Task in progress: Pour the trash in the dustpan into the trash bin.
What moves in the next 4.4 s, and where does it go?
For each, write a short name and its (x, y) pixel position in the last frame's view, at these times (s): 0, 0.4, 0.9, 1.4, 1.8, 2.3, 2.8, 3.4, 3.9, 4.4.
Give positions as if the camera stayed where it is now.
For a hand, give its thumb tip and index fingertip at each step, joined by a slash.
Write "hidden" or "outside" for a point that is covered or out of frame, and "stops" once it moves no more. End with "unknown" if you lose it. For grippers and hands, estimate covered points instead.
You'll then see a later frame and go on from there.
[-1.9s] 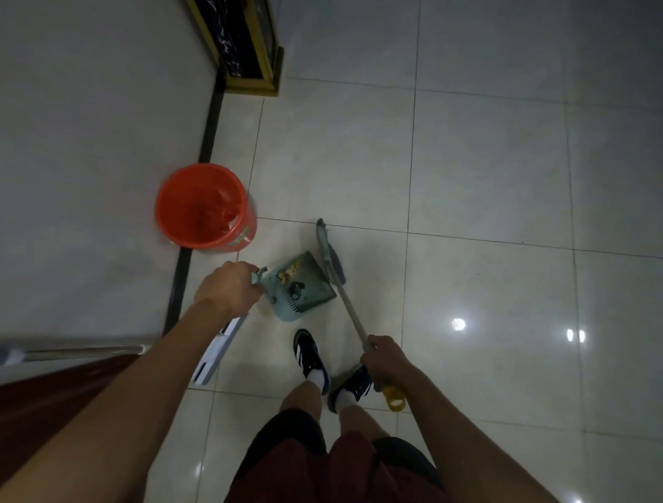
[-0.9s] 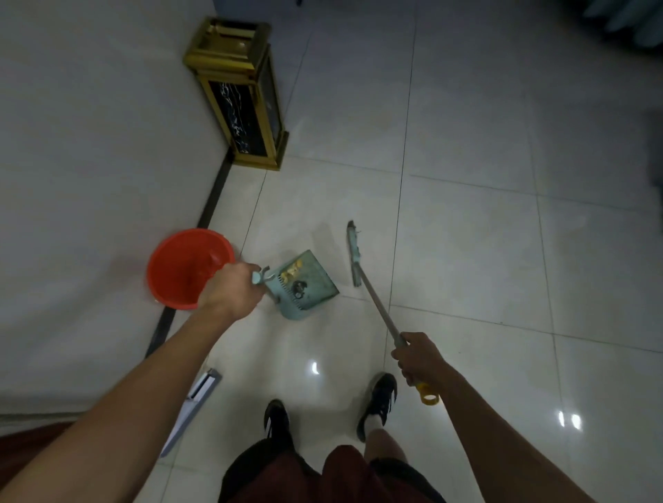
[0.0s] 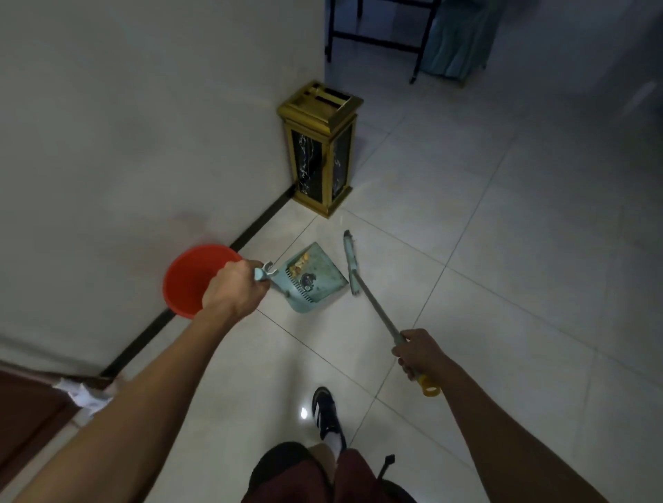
green long-handled dustpan: (310, 278) (307, 243) (305, 230) (249, 244) (197, 267) (208, 261) (208, 250) (225, 251) (248, 256) (255, 226)
green broom with yellow handle tip: (377, 307) (372, 265) (369, 238) (330, 240) (304, 251) (311, 256) (322, 252) (330, 257) (336, 260) (350, 249)
left hand: (269, 276)/(267, 280) (266, 248)/(265, 254) (265, 259)/(262, 255) (220, 291)/(212, 291) (190, 306)/(187, 298) (231, 304)/(232, 299) (241, 296)/(243, 297) (259, 293)/(259, 295) (294, 303)/(291, 305) (289, 266)/(281, 267)
right hand: (398, 353)/(399, 351) (397, 301)/(397, 302) (398, 260)/(398, 263) (363, 255)/(363, 259) (340, 265)/(339, 270) (343, 271)/(341, 273) (353, 268)/(352, 271) (363, 272)/(362, 275) (368, 276)/(367, 278) (381, 266)/(381, 267)

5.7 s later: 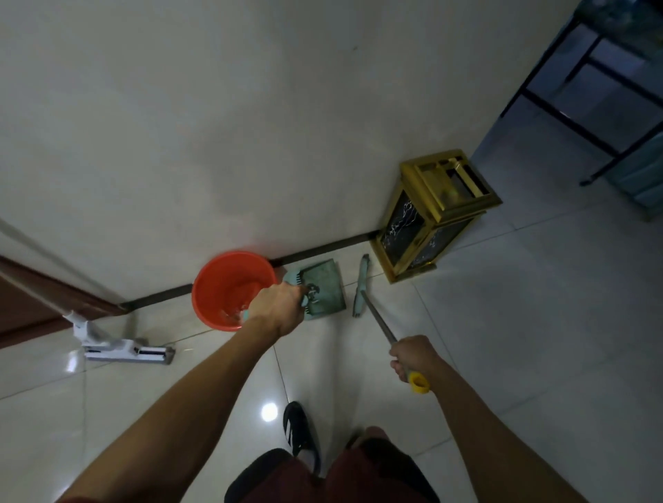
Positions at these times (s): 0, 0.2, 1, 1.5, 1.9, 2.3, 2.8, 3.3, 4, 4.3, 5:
green long-handled dustpan: (317, 289) (318, 284) (317, 275) (318, 275) (317, 275) (317, 274) (317, 274) (317, 278) (316, 291) (319, 283) (317, 282)
green broom with yellow handle tip: (380, 322) (380, 302) (361, 279) (342, 288) (339, 296) (341, 301) (341, 309) (330, 290) (299, 242) (299, 224) (309, 228)
left hand: (301, 302)/(304, 297) (311, 282)/(312, 277) (316, 280)/(317, 270) (324, 308)/(321, 282) (337, 316)/(335, 289) (337, 318)/(352, 294) (335, 315)/(347, 296) (329, 290)/(334, 275) (305, 242)/(303, 232) (305, 224)/(303, 217) (312, 228)/(306, 231)
right hand: (396, 359)/(395, 362) (396, 331)/(395, 334) (372, 286)/(368, 290) (353, 297)/(347, 299) (347, 308)/(344, 311) (351, 308)/(349, 310) (368, 299)/(367, 298) (377, 294)/(375, 292) (358, 251)/(359, 245) (347, 236)/(347, 228) (348, 239)/(346, 231)

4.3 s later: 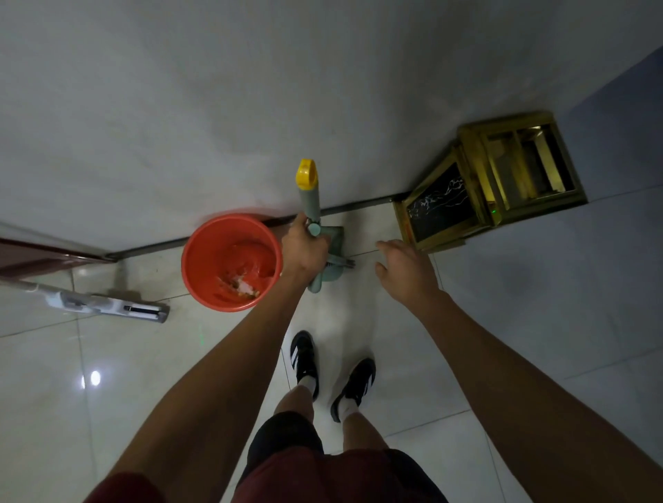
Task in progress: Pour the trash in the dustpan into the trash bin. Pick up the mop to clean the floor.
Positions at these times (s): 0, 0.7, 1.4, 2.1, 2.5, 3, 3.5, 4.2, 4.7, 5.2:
green long-handled dustpan: (329, 253) (327, 254) (314, 269) stops
green broom with yellow handle tip: (313, 216) (333, 242) (173, 476) stops
white sponge mop with metal pole: (16, 283) (16, 283) (16, 283) (16, 283) (16, 283) (16, 283) outside outside outside outside
left hand: (322, 238)/(319, 226) (331, 260)/(322, 250) (174, 412)/(166, 387) outside outside outside outside outside outside outside
right hand: (378, 261)/(380, 244) (381, 278)/(378, 259) (249, 371)/(234, 341) outside outside outside outside outside outside outside

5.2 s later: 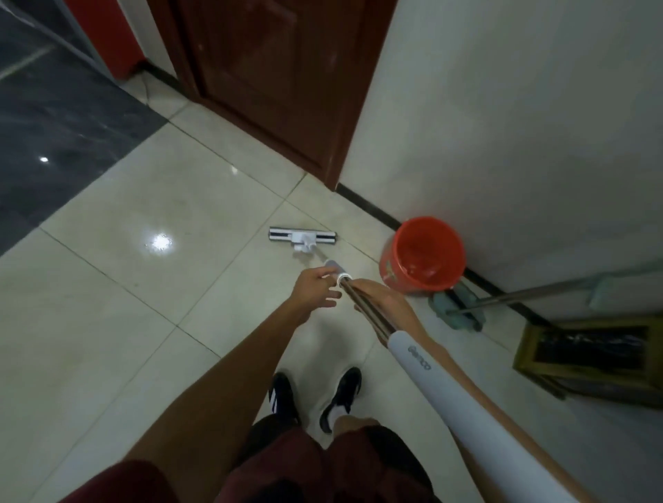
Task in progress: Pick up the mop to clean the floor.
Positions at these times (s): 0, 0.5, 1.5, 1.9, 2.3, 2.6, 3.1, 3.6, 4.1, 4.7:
white sponge mop with metal pole: (342, 278) (359, 333) (356, 350) (317, 356) (219, 393) (124, 437) (19, 446) outside outside outside
left hand: (336, 278)/(341, 276) (354, 333)/(356, 329) (361, 339)/(358, 343) (317, 342)/(316, 348) (212, 381)/(213, 387) (110, 427)/(119, 430) outside/(8, 444) outside outside outside
right hand: (344, 305)/(348, 310) (368, 354)/(372, 337) (371, 387)/(374, 390) (340, 393)/(341, 391) (235, 438)/(235, 432) (121, 491)/(124, 481) outside outside outside outside

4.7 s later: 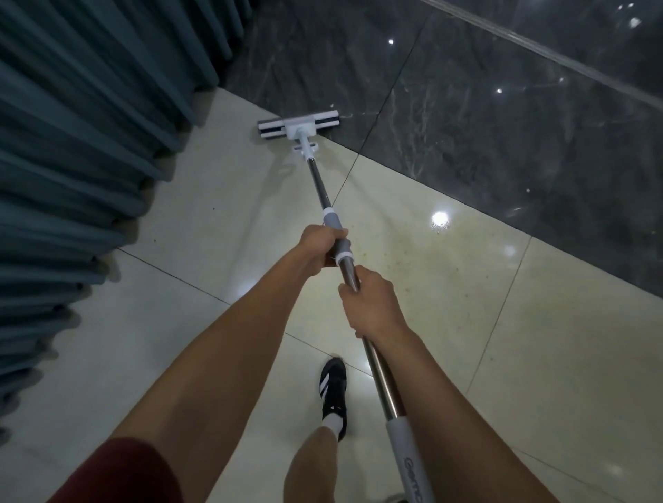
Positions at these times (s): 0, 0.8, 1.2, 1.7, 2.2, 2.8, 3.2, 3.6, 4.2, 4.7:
white sponge mop with metal pole: (343, 251) (385, 386) outside outside outside outside outside outside outside outside
left hand: (346, 234)/(339, 237) (386, 360)/(378, 352) outside/(410, 492) outside outside outside outside outside outside (458, 464)/(463, 469)
right hand: (346, 284)/(344, 287) (406, 462)/(401, 424) outside outside outside outside outside outside outside outside

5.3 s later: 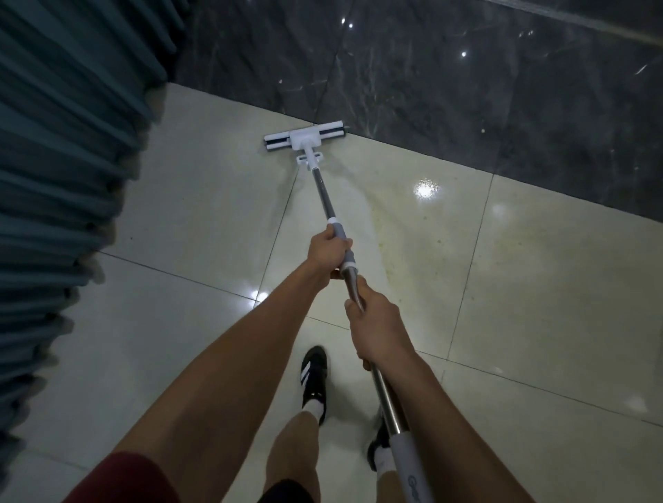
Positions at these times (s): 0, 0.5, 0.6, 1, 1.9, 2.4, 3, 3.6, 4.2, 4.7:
white sponge mop with metal pole: (347, 261) (326, 256) (325, 271) (345, 405) outside outside outside outside outside (435, 360)
left hand: (350, 243)/(349, 239) (332, 237)/(329, 233) (332, 252)/(329, 245) (354, 375)/(349, 363) outside outside outside outside (412, 471)/(414, 477) (438, 331)/(440, 333)
right hand: (350, 297)/(354, 271) (326, 295)/(327, 272) (327, 316)/(326, 288) (346, 481)/(347, 441) outside outside outside outside outside (434, 411)/(437, 381)

